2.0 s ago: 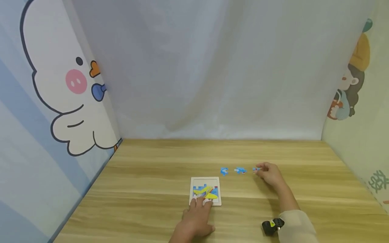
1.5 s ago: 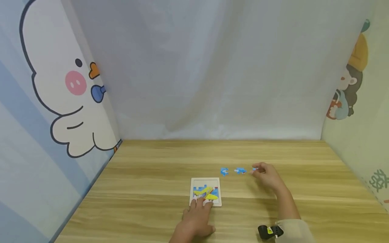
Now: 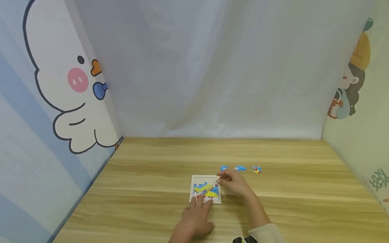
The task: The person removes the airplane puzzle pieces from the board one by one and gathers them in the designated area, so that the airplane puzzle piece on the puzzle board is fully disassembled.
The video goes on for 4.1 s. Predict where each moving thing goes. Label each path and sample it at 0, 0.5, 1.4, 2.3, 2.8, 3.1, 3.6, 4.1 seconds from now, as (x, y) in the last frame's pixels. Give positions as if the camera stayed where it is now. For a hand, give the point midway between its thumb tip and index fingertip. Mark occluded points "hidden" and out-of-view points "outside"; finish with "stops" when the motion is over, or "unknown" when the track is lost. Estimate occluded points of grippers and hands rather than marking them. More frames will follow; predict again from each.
right hand: (213, 174) (204, 176) (199, 184) (200, 182) (201, 182) (202, 181) (202, 181) (204, 177)

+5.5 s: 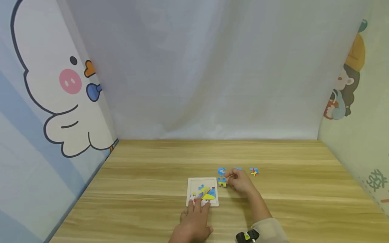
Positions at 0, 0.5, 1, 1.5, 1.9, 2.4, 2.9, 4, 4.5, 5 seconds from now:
yellow and blue fuselage puzzle piece: (204, 190) (204, 190) (204, 190) (204, 190) (204, 190) (203, 190) (204, 190) (206, 188) (213, 188) (225, 184)
right hand: (222, 175) (223, 176) (218, 178) (209, 181) (203, 185) (201, 187) (200, 187) (203, 181) (211, 181) (222, 178)

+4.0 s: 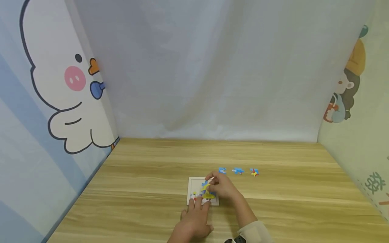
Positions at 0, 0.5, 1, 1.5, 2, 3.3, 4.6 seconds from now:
yellow and blue fuselage puzzle piece: (206, 187) (213, 187) (226, 184) (238, 182) stops
right hand: (204, 181) (212, 180) (223, 177) (233, 175) (236, 175) (235, 174) (231, 180)

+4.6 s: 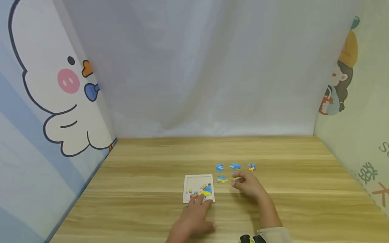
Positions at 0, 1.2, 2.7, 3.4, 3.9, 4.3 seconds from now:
right hand: (228, 176) (208, 179) (207, 182) (206, 181) (207, 180) (210, 178)

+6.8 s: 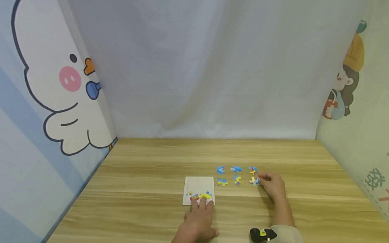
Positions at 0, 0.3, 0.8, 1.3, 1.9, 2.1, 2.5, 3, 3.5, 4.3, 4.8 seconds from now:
right hand: (253, 175) (254, 175) (252, 175) (240, 177) (224, 177) (219, 176) (211, 178) (201, 179) (192, 184) (190, 190) (191, 190)

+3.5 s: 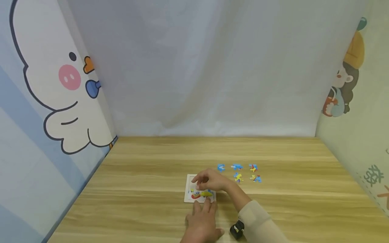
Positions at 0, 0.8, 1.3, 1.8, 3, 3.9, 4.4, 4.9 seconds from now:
white puzzle piece with red airplane nose: (193, 194) (193, 194) (193, 194) (193, 194) (193, 194) (192, 193) (193, 189) (201, 186)

